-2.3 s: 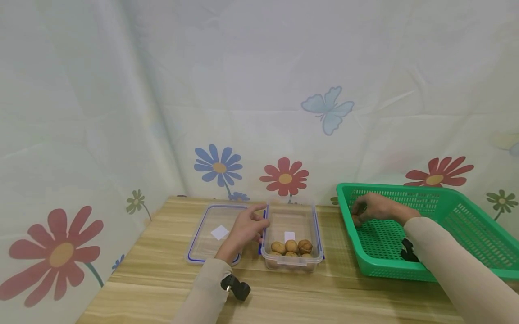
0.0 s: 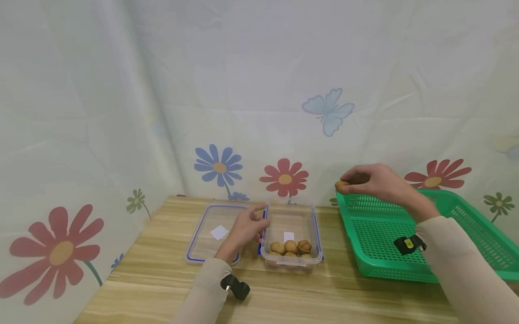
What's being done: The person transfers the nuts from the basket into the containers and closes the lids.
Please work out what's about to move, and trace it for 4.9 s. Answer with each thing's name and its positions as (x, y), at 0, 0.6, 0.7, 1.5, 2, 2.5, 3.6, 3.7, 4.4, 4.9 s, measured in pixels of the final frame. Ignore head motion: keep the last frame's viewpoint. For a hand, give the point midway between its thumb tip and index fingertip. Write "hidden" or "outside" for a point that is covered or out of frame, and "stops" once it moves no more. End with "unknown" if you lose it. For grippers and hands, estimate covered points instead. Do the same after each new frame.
walnut: (341, 186) (313, 194) (308, 196) (284, 215) (279, 222) (277, 231) (274, 235) stops
left hand: (262, 212) (262, 213) (263, 213) (262, 211) (262, 210) (262, 210) (262, 210) (262, 210) (249, 207) (222, 196)
right hand: (334, 186) (308, 193) (303, 196) (280, 214) (273, 220) (271, 228) (271, 232) (271, 231) (262, 215) (242, 206)

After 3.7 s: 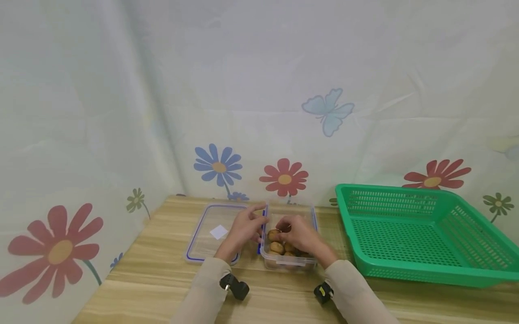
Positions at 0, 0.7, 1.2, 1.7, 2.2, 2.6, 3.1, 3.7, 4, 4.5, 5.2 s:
clear lid with blue rim: (217, 233) (217, 233) (217, 233) (217, 233) (217, 233) (217, 233) (212, 232) (205, 225) (210, 222) (233, 214) (260, 210)
left hand: (261, 210) (249, 207) (222, 196) (199, 203) (191, 212) (194, 221) (189, 223) (181, 214) (186, 210) (205, 204) (231, 200)
right hand: (271, 231) (261, 215) (242, 205) (232, 208) (228, 218) (231, 225) (233, 226) (228, 220) (234, 215) (256, 207) (284, 204)

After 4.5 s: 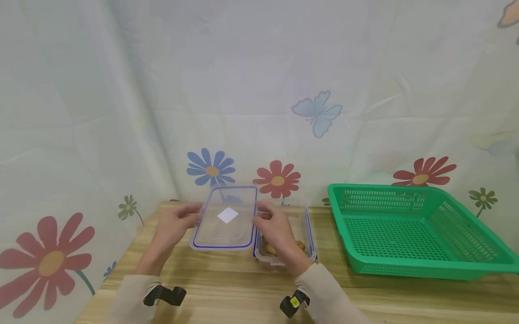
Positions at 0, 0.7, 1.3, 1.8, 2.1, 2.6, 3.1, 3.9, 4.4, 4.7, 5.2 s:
clear lid with blue rim: (227, 217) (255, 213) (272, 213) (283, 211) (285, 210) (285, 208) (288, 205) (285, 196) (284, 196) (283, 198) (283, 204)
left hand: (198, 208) (225, 203) (241, 203) (249, 198) (251, 202) (251, 202) (252, 201) (253, 199) (252, 196) (251, 194) (252, 191)
right hand: (250, 209) (278, 206) (294, 205) (304, 202) (307, 201) (309, 200) (306, 201) (305, 200) (305, 197) (304, 197) (304, 192)

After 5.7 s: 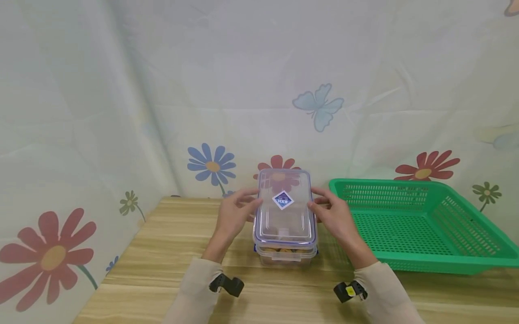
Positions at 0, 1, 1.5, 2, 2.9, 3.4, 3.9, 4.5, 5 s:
clear lid with blue rim: (285, 206) (285, 220) (284, 222) (279, 223) stops
left hand: (256, 194) (259, 207) (257, 208) (253, 209) (251, 211) (251, 213) (250, 215) (247, 214) (248, 211)
right hand: (304, 195) (302, 208) (300, 209) (295, 212) (294, 213) stops

